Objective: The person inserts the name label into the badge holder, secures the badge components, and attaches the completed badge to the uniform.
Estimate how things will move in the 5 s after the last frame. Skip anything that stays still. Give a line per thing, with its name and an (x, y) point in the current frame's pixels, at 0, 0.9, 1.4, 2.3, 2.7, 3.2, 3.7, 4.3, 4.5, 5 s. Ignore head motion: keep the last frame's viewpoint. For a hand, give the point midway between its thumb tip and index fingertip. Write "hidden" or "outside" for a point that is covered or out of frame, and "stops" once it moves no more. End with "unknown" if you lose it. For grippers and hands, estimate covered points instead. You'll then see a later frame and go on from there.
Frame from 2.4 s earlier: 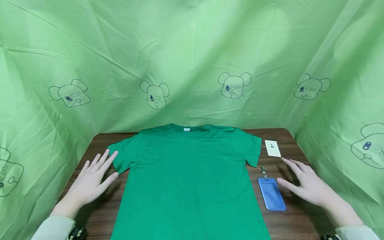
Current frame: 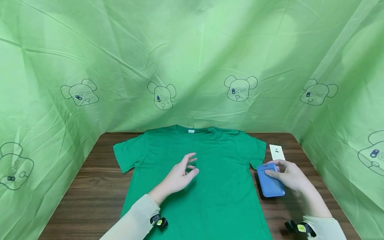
blue badge holder frame with window: (271, 181) (229, 162) (213, 158) (204, 160) (206, 163) (203, 164) (203, 164) (201, 164) (201, 164) (203, 157)
metal badge clip with clear strap: hidden hidden hidden (200, 142) (200, 141) (204, 140) (205, 140) (210, 142) (208, 141) (206, 142)
left hand: (196, 161) (202, 149) (198, 145) (195, 148) (198, 151) (199, 151) stops
right hand: (267, 169) (229, 150) (213, 148) (202, 149) (203, 146) (204, 143) (205, 142) (207, 142) stops

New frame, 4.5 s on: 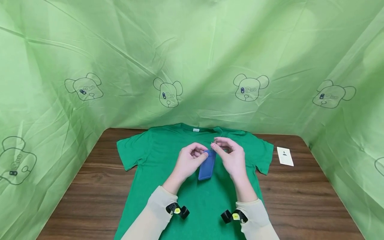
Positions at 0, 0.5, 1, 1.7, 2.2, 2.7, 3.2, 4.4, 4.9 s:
blue badge holder frame with window: (207, 165) (208, 159) (206, 158) (205, 157) (206, 155) (206, 153) (206, 154) (203, 151) (203, 149)
metal badge clip with clear strap: (215, 142) (213, 143) (209, 143) stops
left hand: (207, 153) (207, 153) (205, 147) (205, 147) (204, 146) (204, 146) (203, 146) (201, 145) (197, 141)
right hand: (213, 142) (213, 140) (210, 141) (208, 143) (208, 143) (207, 143) (206, 144) (206, 146) (209, 145)

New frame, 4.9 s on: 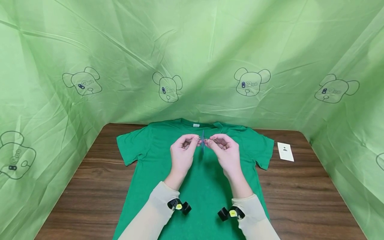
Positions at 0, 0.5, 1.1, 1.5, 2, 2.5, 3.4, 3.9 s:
metal badge clip with clear strap: (210, 141) (212, 141) (214, 142) (215, 140) (216, 140) (218, 139) (218, 137) (223, 136)
left hand: (197, 137) (198, 138) (197, 140) (198, 141) (202, 142) (203, 141) stops
right hand: (209, 141) (210, 141) (212, 142) (212, 140) (211, 139) (212, 139) (213, 137) (219, 135)

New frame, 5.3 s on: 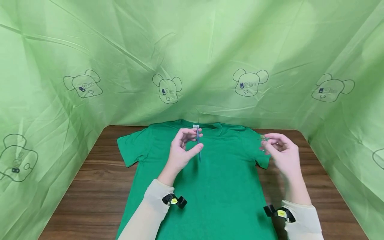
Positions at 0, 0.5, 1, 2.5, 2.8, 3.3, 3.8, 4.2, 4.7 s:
metal badge clip with clear strap: (265, 139) (281, 151) (278, 157) hidden (275, 162) stops
left hand: (198, 140) (197, 139) (199, 140) (202, 139) (204, 140) (209, 144) (211, 147) (206, 143) (196, 136)
right hand: (265, 140) (284, 153) (278, 158) (248, 135) (227, 135) (210, 142) (209, 146) (212, 144) (217, 140)

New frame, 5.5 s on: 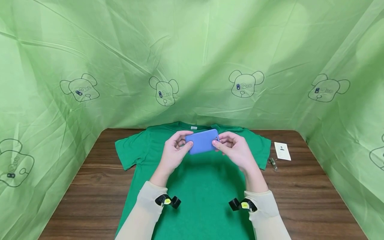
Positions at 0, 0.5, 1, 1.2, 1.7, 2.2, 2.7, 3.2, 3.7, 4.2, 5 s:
blue badge holder frame with window: (202, 141) (203, 142) (204, 142) (204, 143) (203, 144) (201, 144) (201, 145) (201, 145) (200, 145) (195, 144) (187, 141)
blue badge holder back plate: (202, 141) (203, 142) (204, 142) (204, 143) (204, 144) (206, 143) (206, 143) (207, 143) (210, 141) (213, 139) (220, 135)
left hand: (192, 138) (193, 139) (194, 140) (195, 140) (194, 140) (194, 141) (193, 141) (189, 140) (188, 139) (185, 138) (175, 134)
right hand: (214, 142) (214, 143) (214, 143) (215, 143) (214, 143) (213, 143) (214, 142) (214, 142) (217, 140) (220, 137) (227, 132)

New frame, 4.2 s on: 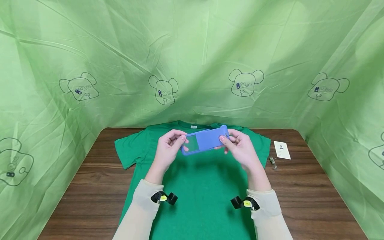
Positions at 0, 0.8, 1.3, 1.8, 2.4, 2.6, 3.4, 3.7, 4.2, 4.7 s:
blue badge holder frame with window: (195, 143) (186, 140) (187, 140) (186, 140) (187, 141) stops
blue badge holder back plate: (212, 138) (220, 134) (221, 133) (226, 140) (264, 146) (270, 148) (292, 168) (291, 172) (290, 176) (291, 176)
left hand: (185, 137) (174, 133) (174, 133) (174, 133) (175, 133) stops
right hand: (219, 136) (227, 131) (229, 131) (235, 138) (271, 141) (276, 142) (293, 158) (293, 162) (290, 165) (290, 164)

